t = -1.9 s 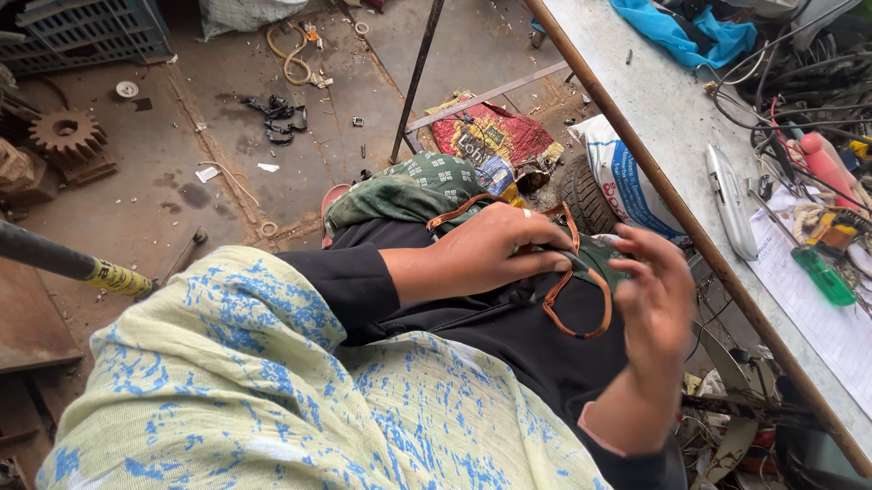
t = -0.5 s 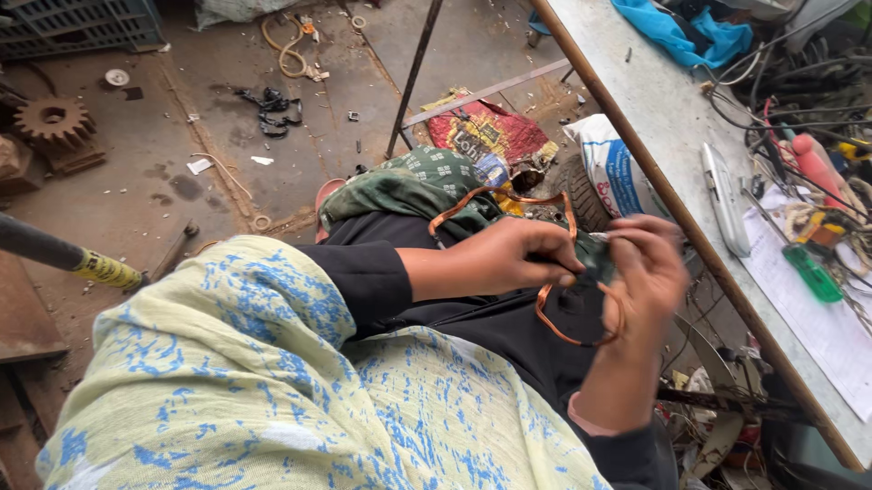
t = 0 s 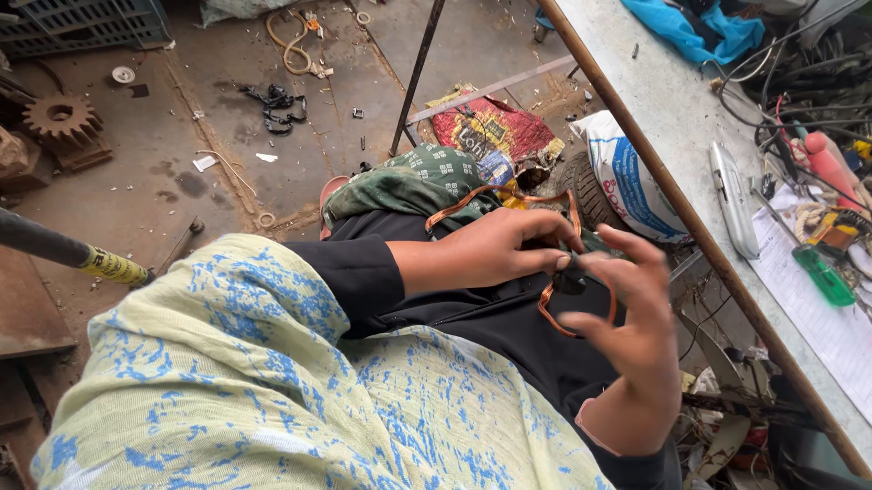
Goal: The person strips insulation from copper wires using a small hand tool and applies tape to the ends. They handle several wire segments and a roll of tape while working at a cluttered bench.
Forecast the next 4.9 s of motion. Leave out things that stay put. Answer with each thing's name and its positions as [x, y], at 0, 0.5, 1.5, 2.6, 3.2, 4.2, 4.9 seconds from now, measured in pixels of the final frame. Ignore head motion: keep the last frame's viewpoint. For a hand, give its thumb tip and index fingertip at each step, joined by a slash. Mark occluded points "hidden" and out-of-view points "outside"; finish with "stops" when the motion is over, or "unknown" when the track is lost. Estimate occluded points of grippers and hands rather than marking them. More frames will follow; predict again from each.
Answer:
copper wire loop with grey sleeve: [570, 259] [561, 262] [569, 270] [574, 252] [579, 249] [568, 253] [571, 241]
crumpled strip of black tape: [572, 279] [565, 295] [550, 325] [560, 273] hidden hidden [554, 275]
left hand: [565, 265]/[577, 248] [567, 271]/[576, 243] [558, 318]/[562, 302] [555, 305]/[566, 269] [563, 259]/[580, 237] [565, 265]/[570, 241] [558, 238]/[572, 225]
right hand: [573, 304]/[595, 258] [559, 303]/[573, 266] [612, 299]/[637, 277] [586, 289]/[592, 269] [638, 307]/[627, 299] [584, 266]/[587, 252] [550, 284]/[547, 278]

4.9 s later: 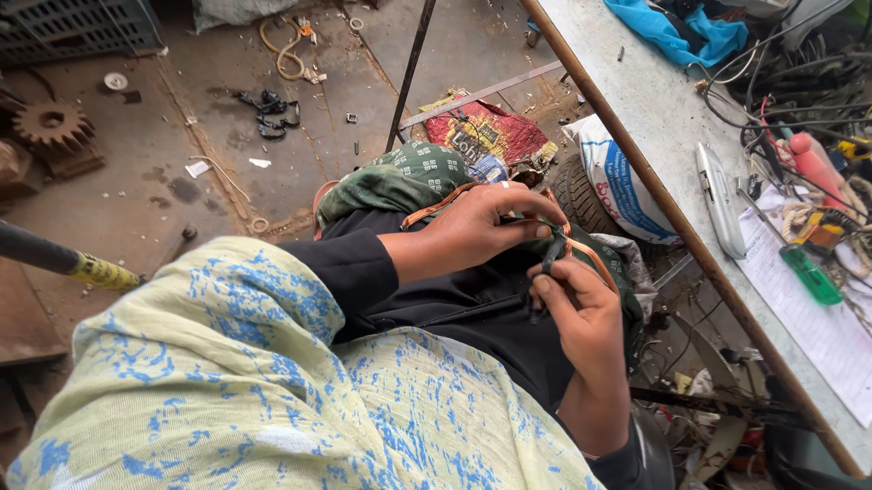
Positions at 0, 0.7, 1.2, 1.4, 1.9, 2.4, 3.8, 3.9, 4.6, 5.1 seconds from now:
copper wire loop with grey sleeve: [561, 238] [562, 250] [555, 251] [558, 247] [557, 255] [555, 250] [538, 239] [535, 237] [536, 262] [538, 262]
crumpled strip of black tape: [545, 272] [648, 325] hidden hidden hidden [592, 310] [572, 304] [566, 309] [561, 312] [550, 296]
left hand: [548, 235]/[562, 221] [556, 306]/[575, 296] [551, 289]/[563, 276] [555, 292]/[560, 273] [557, 297]/[553, 280] [552, 297]/[554, 284] [562, 299]/[572, 284] [559, 289]/[565, 275] [541, 301]/[534, 310] [530, 320]/[527, 316]
right hand: [542, 281]/[538, 275] [702, 315]/[692, 265] [625, 250]/[626, 229] [606, 321]/[601, 274] [608, 312]/[580, 293] [590, 321]/[584, 311] [653, 330]/[616, 265] [593, 315]/[599, 268] [576, 296]/[566, 297] [556, 262]/[551, 269]

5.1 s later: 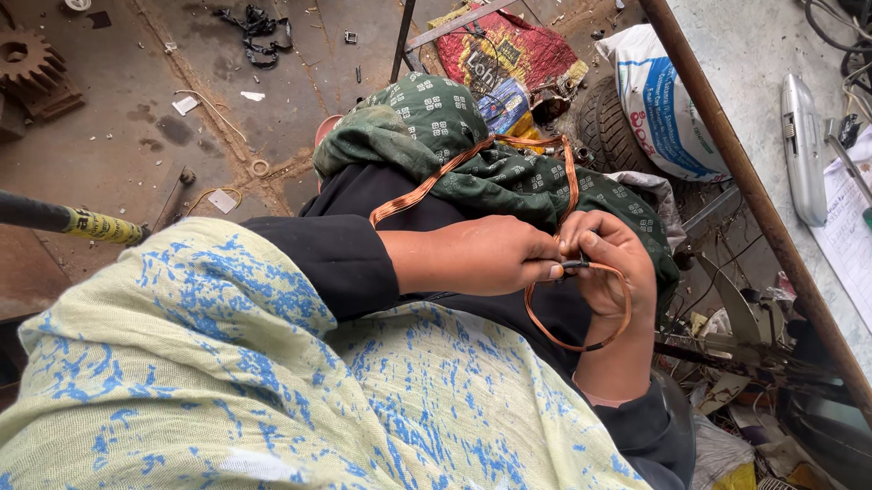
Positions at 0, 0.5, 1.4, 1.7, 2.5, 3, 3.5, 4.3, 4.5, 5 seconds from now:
copper wire loop with grey sleeve: [565, 225] [574, 265] [573, 217] [566, 245] [636, 212] [561, 252] [555, 268] [561, 251] [559, 254] [553, 258]
crumpled strip of black tape: [578, 261] [574, 206] hidden hidden [540, 227] stops
left hand: [555, 294]/[551, 285] [586, 289]/[587, 280] [580, 275]/[580, 262] [571, 290]/[598, 241] [600, 197]/[614, 169] [524, 250]/[516, 253] [543, 289]/[535, 283] [591, 350]/[596, 335] [583, 349]/[590, 333] [577, 352]/[581, 332]
right hand: [586, 223]/[580, 232] [609, 179]/[571, 184] [644, 292]/[631, 264] [674, 263]/[657, 264] [726, 303]/[775, 275] [678, 361]/[691, 272] [658, 370]/[668, 319] [618, 368]/[650, 355] [611, 376]/[648, 349] [624, 354]/[623, 357]

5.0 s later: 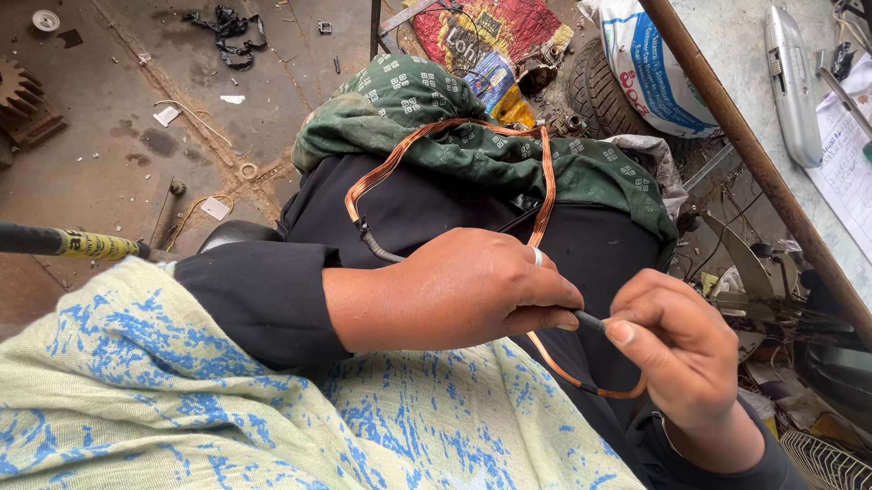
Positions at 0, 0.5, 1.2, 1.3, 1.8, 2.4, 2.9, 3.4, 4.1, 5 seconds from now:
copper wire loop with grey sleeve: [537, 237] [539, 238] [540, 239] [539, 240] [548, 240] [557, 232] [644, 186] [763, 153] [584, 96] [625, 123]
silver utility knife: [792, 87] [792, 87] [792, 87] [792, 87] [792, 87] [792, 87] [792, 87] [776, 64] [813, 151] [811, 180]
left hand: [566, 334]/[570, 312] [565, 330]/[572, 308] [554, 315]/[571, 286] [558, 310]/[570, 284] [572, 340]/[585, 298] [561, 310]/[601, 288] [550, 200]/[580, 178] [520, 120]/[581, 80] outside [815, 32]/outside
right hand: [619, 331]/[619, 333] [622, 346]/[614, 318] [615, 277]/[605, 279] [622, 275]/[611, 276] [623, 359]/[629, 301] [672, 292]/[664, 263] [734, 117]/[810, 71] [719, 109]/[749, 57] [725, 143]/[735, 126] [718, 162]/[741, 149]

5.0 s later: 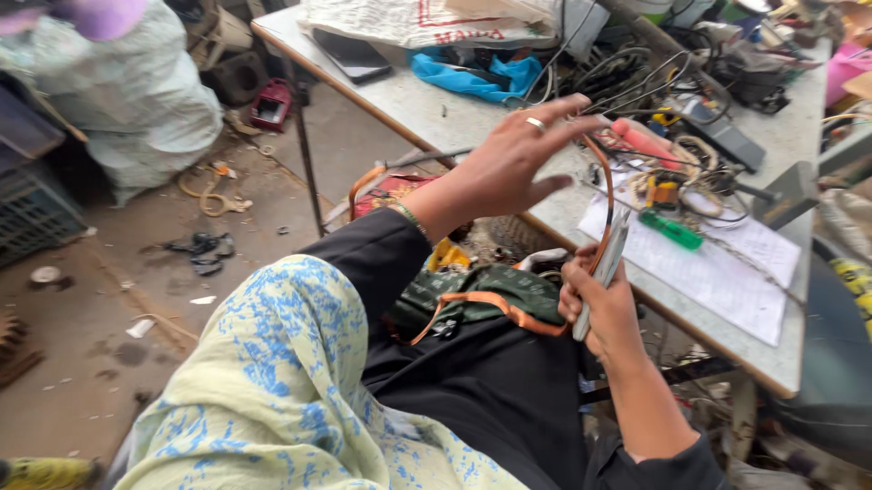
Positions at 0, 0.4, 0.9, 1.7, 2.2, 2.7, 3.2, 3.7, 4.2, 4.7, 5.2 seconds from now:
copper wire loop with grey sleeve: [477, 259] [476, 243] [456, 244] [453, 256] [449, 262] [448, 267] [447, 270] [447, 271] [443, 270] [448, 277] [458, 276]
silver utility knife: [601, 275] [622, 273] [690, 199] [524, 162] [534, 177] [537, 158] [541, 163] [533, 167] [530, 161] [535, 168] [535, 177]
left hand: [571, 182]/[600, 122] [549, 155]/[547, 150] [530, 163]/[527, 160] [524, 170]/[517, 163] [532, 180]/[518, 160] [535, 181]/[518, 163] [535, 182]/[519, 163] [537, 183]/[520, 166] [523, 179]/[531, 176] stops
right hand: [569, 267]/[583, 254] [600, 307]/[623, 280] [759, 271]/[757, 226] [568, 198]/[592, 167] [573, 213]/[582, 190] [581, 193]/[585, 175] [575, 194]/[583, 179] [563, 193]/[578, 181] [554, 191]/[561, 179] stops

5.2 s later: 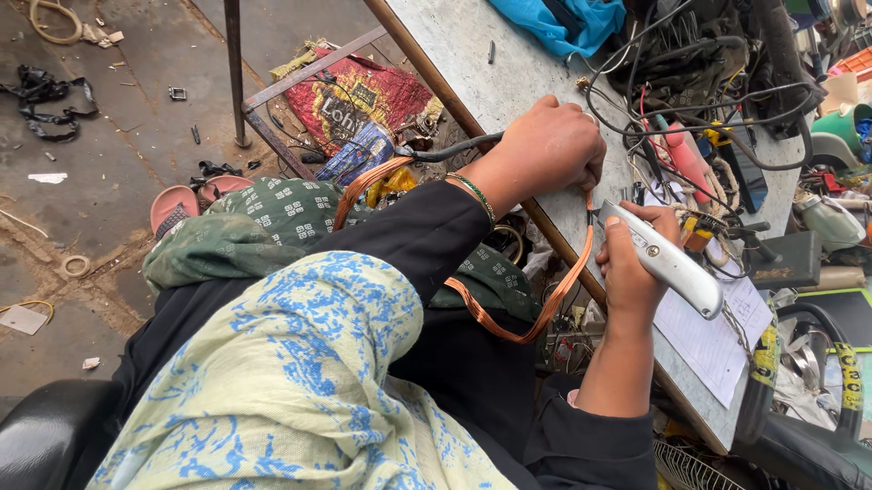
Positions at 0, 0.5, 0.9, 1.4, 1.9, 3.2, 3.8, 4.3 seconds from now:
silver utility knife: [659, 259] [655, 263] [651, 267] [658, 299] [674, 251] [654, 228] [644, 241] [675, 258]
left hand: [578, 184]/[585, 180] [579, 185]/[584, 180] [578, 185]/[585, 178] [582, 168]/[583, 159] [573, 153]/[577, 151] [576, 155]/[580, 149] [572, 158]/[578, 151] [592, 150]/[591, 140]
right hand: [615, 218]/[626, 212] [613, 224]/[625, 219] [611, 227]/[625, 223] [612, 251]/[624, 244] [635, 210]/[644, 200] [611, 189]/[623, 182] [605, 204]/[621, 198] [647, 227]/[671, 209]

